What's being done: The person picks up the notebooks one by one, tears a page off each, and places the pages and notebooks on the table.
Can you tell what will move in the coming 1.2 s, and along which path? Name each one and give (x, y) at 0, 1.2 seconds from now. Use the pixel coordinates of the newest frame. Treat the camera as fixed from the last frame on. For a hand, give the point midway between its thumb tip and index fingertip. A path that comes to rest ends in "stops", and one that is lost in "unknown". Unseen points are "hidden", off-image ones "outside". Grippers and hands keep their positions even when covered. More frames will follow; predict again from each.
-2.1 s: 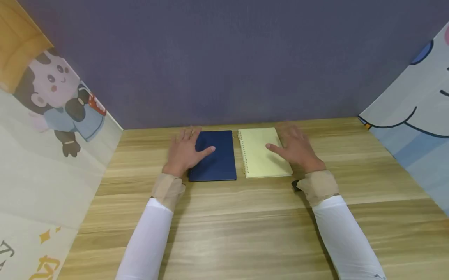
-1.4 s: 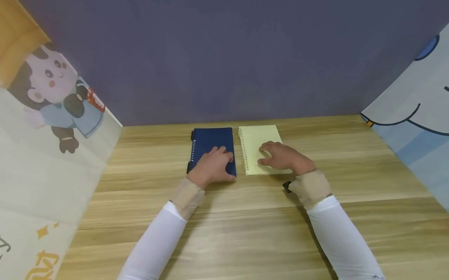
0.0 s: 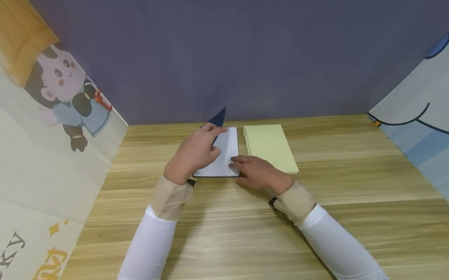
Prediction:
dark blue spiral notebook: (217, 150) (198, 151)
left hand: (222, 138) (165, 147)

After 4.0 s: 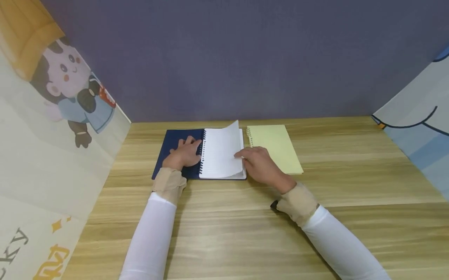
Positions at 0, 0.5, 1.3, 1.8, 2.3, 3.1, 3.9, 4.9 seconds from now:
right hand: (241, 158) (237, 151) (240, 151) (237, 158) (235, 160) (235, 162) (238, 165) (233, 167)

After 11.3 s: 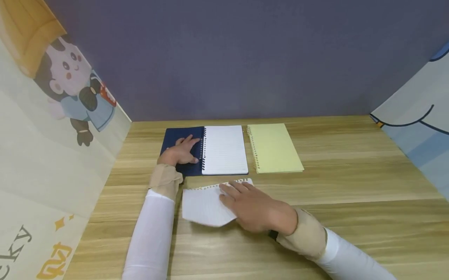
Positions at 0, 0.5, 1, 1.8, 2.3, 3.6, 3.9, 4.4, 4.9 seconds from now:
dark blue spiral notebook: (203, 150) (203, 150) (203, 150) (204, 150) (204, 150) (204, 149) (205, 148) (214, 148) (221, 149)
white lined notebook page: (217, 203) (221, 206) (225, 206) (232, 207) stops
right hand: (229, 204) (225, 217) (225, 201) (233, 164) stops

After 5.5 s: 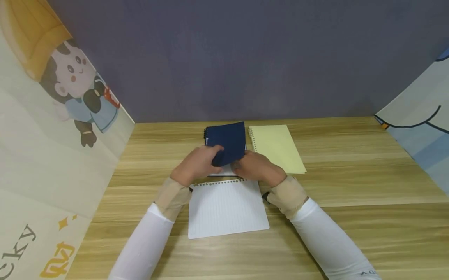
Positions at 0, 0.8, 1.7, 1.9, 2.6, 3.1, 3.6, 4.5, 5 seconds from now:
pale yellow spiral notebook: (276, 149) (276, 149) (276, 149) (276, 149) (276, 149) (275, 148) (276, 145) (268, 150) (255, 148)
left hand: (224, 161) (222, 169) (222, 165) (237, 166) (264, 170) (265, 169) (265, 163) (249, 120) (224, 140)
right hand: (232, 162) (249, 166) (274, 150) (274, 149) (273, 149) (289, 138) (294, 128) (261, 137) (263, 153)

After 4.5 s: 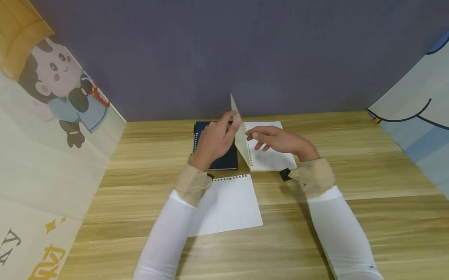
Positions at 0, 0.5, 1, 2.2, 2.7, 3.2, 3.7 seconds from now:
pale yellow spiral notebook: (260, 147) (248, 145) stops
left hand: (241, 117) (216, 138) (215, 146) (251, 147) (251, 148) unknown
right hand: (253, 134) (256, 150) (258, 151) (257, 153) (256, 139) (253, 128) (254, 129)

